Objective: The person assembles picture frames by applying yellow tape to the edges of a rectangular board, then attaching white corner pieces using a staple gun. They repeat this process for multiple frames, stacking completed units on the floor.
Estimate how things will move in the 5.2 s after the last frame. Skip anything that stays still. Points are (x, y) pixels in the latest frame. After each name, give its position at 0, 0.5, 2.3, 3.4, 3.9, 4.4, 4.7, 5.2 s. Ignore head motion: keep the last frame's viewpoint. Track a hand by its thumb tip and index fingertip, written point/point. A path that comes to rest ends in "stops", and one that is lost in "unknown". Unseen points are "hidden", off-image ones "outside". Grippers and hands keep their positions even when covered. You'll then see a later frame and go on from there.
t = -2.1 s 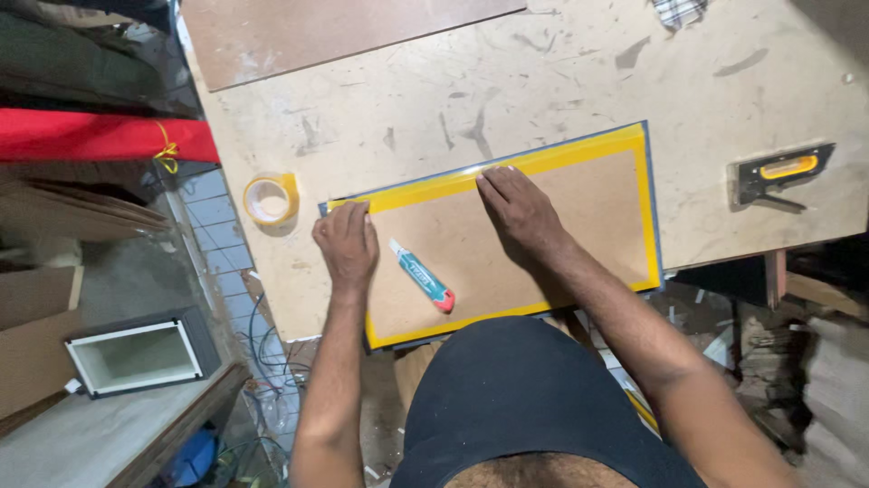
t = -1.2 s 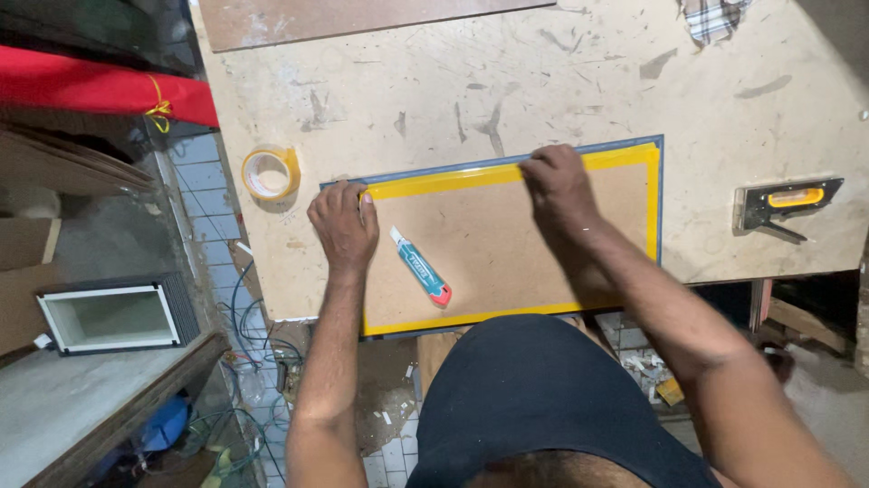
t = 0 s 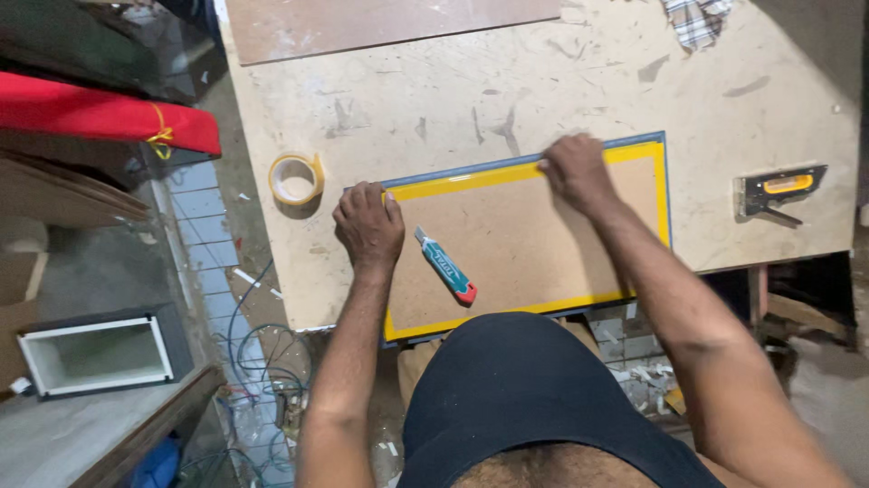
picture frame with yellow-taped backing: (519, 239) (542, 223) (761, 223) (820, 188) (732, 240) (573, 235) (528, 229) (519, 242)
black and yellow staple gun: (779, 192) (779, 192) (779, 192) (779, 192) (779, 192) (779, 192) (779, 192) (760, 184)
white paper corner piece: hidden hidden outside outside outside (716, 219) (679, 202) (686, 199)
left hand: (392, 198)/(380, 188) (381, 196)/(367, 164) (807, 195)/(818, 162) outside outside (632, 281)/(647, 247) (633, 273)/(635, 219) (696, 221)/(691, 204)
right hand: (542, 163)/(547, 158) (408, 238)/(394, 207) outside outside outside (747, 224)/(742, 219) (708, 208)/(700, 206) (758, 214)/(782, 176)

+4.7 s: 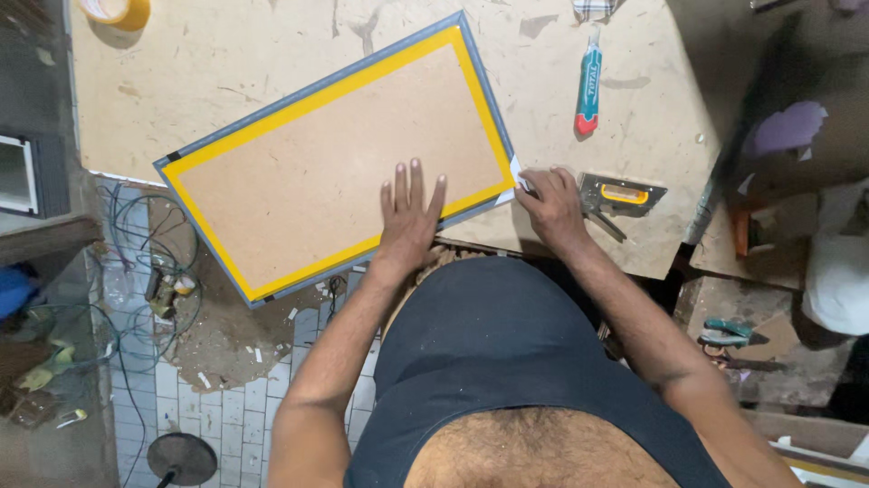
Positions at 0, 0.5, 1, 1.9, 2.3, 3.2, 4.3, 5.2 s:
picture frame with yellow-taped backing: (339, 160) (329, 172) (329, 172) (329, 172) (329, 172) (248, 250) (208, 223) (212, 205)
black and yellow staple gun: (622, 199) (624, 203) (549, 218) (553, 203) (578, 200) (607, 177) stops
white paper corner piece: hidden hidden hidden hidden hidden hidden (822, 114) (412, 190)
left hand: (435, 245)/(445, 183) (513, 207)/(510, 185) (512, 207)/(509, 185) (514, 205)/(513, 182) (420, 189)/(388, 153) (242, 406)/(211, 397) (411, 294)/(245, 324) unknown
right hand: (529, 197)/(520, 191) (576, 220)/(608, 183) (536, 221)/(552, 224) (525, 209)/(546, 213) (551, 209)/(580, 208) (487, 170)/(456, 137) (804, 104)/(815, 108) (507, 165)/(583, 114)

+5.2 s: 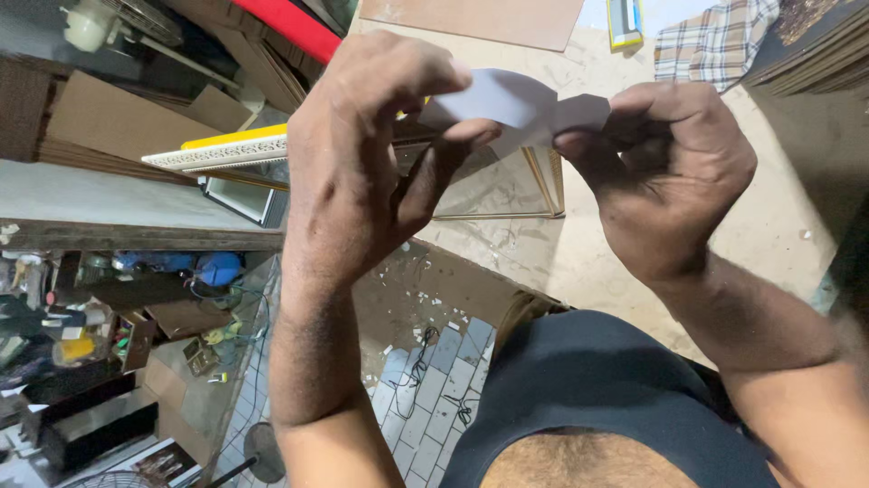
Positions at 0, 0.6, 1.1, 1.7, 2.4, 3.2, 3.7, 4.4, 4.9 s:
picture frame with yellow-taped backing: (387, 169) (365, 216) (437, 263) (438, 194) (436, 208) (436, 208) (451, 196) (405, 182) (443, 181)
black and yellow staple gun: (687, 261) (687, 261) (687, 261) (687, 261) (630, 271) (589, 267) (702, 258) stops
white paper corner piece: (516, 106) (540, 214) (552, 338) (562, 252) (556, 250) (553, 246) (578, 233) stops
left hand: (484, 132)/(436, 65) (508, 237)/(502, 191) (405, 382)/(423, 307) (544, 292)/(554, 246) (555, 267)/(548, 249) (554, 268)/(549, 246) (420, 239)/(383, 229) (432, 196)/(416, 194) (480, 192)/(462, 198)
right hand: (568, 139)/(613, 108) (515, 243)/(562, 192) (569, 354)/(583, 318) (576, 263)/(572, 255) (620, 277)/(639, 272) (565, 270)/(592, 272) (577, 268)/(582, 235) (664, 216)/(682, 185) outside

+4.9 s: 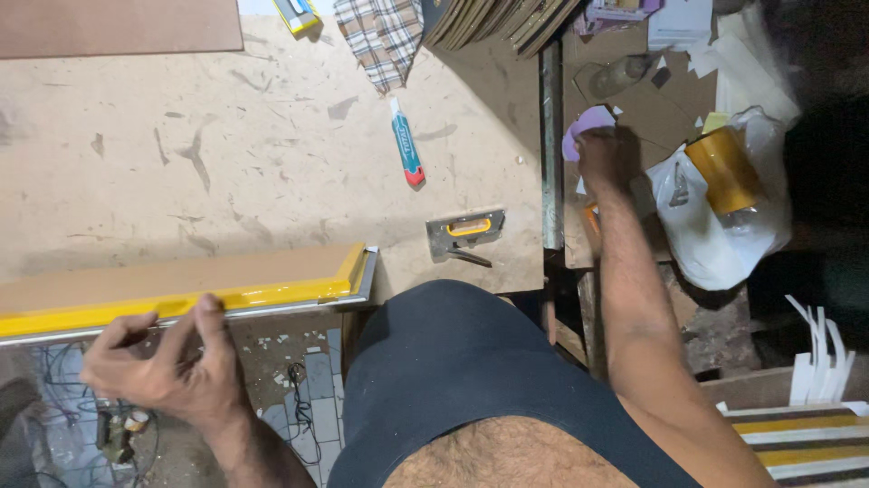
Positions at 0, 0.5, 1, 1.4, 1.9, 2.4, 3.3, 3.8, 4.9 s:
picture frame with yellow-taped backing: (170, 291) (140, 260) (173, 220) (184, 216) (171, 250) (211, 299) (234, 272) stops
black and yellow staple gun: (466, 235) (466, 235) (466, 235) (466, 235) (466, 235) (466, 235) (466, 235) (456, 253) (435, 252)
white paper corner piece: (592, 125) (543, 109) (408, 165) (423, 158) (423, 210) (383, 294) (389, 246) stops
left hand: (216, 294)/(198, 308) (380, 235)/(361, 217) (389, 180)/(377, 133) (390, 177)/(383, 152) (402, 234)/(400, 204) (206, 333)/(201, 312) (404, 264)/(398, 241) stops
right hand: (582, 149)/(581, 139) (565, 116)/(566, 121) (416, 187)/(428, 176) (421, 180)/(437, 168) (405, 224)/(427, 201) (413, 299)/(422, 283) (427, 260)/(413, 249) (454, 268)/(467, 255) (419, 263)/(437, 259)

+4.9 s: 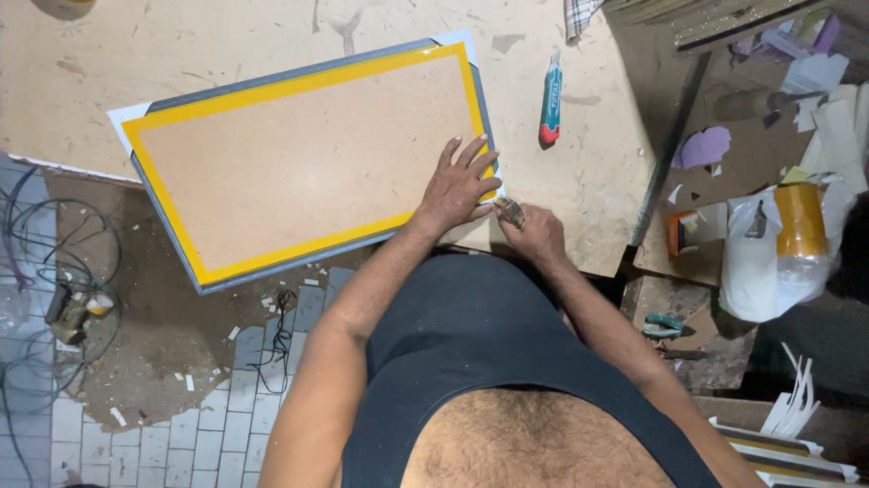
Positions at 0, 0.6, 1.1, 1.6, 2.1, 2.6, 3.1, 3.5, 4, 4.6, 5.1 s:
picture frame with yellow-taped backing: (310, 160) (323, 146) (216, 203) (278, 198) (433, 184) (376, 201) (339, 193) (324, 158) (324, 329) (303, 141) (279, 155)
black and yellow staple gun: (511, 211) (562, 204) stops
white paper corner piece: (498, 191) outside stops
white paper corner piece: hidden hidden hidden hidden (698, 139) (682, 11) outside outside (459, 264) (452, 202) (446, 198)
left hand: (488, 211)/(493, 187) (193, 215)/(150, 204) (139, 405)/(113, 401) unknown
right hand: (497, 216)/(512, 219) (507, 215)/(531, 191) (484, 187)/(487, 155) (667, 122)/(697, 112) (718, 159)/(723, 151) (790, 70)/(805, 60) (626, 102)/(690, 70) (652, 128)/(776, 89) (597, 475)/(614, 370) (487, 226)/(473, 219) (468, 222)/(454, 208)

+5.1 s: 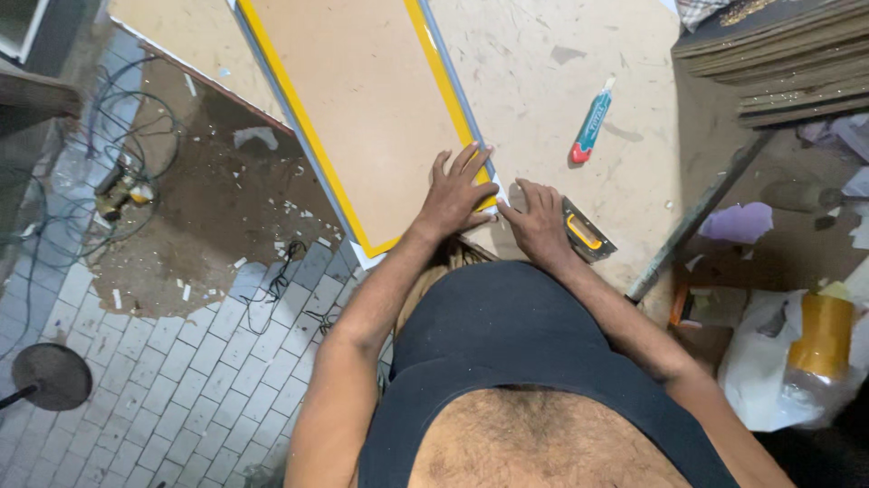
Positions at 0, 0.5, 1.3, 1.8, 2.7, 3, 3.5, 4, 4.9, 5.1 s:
picture frame with yellow-taped backing: (369, 95) (369, 95) (369, 95) (386, 68) (464, 74) stops
black and yellow staple gun: (582, 232) (553, 228) (521, 214) (578, 225) (534, 175) (564, 159) (566, 158) (555, 185) (599, 195) (646, 221)
white paper corner piece: (494, 199) (504, 203) (507, 198) (540, 193) stops
strip of metal staples: hidden hidden hidden hidden hidden hidden hidden hidden (840, 286) (778, 270)
left hand: (490, 222)/(494, 189) (493, 219)/(489, 196) (494, 215)/(494, 192) (509, 214)/(517, 158) (579, 205)/(579, 168) (632, 199)/(629, 155) (625, 177)/(622, 145) (603, 201)/(600, 166) (646, 215)/(641, 181) (681, 237)/(692, 206)
right hand: (514, 222)/(505, 204) (540, 239)/(559, 231) (504, 217)/(525, 222) (569, 232)/(587, 230) (567, 257)/(580, 247) (617, 267)/(631, 264) (786, 317)/(791, 312) (791, 314)/(796, 302) (858, 300)/outside (801, 298)/(827, 303)

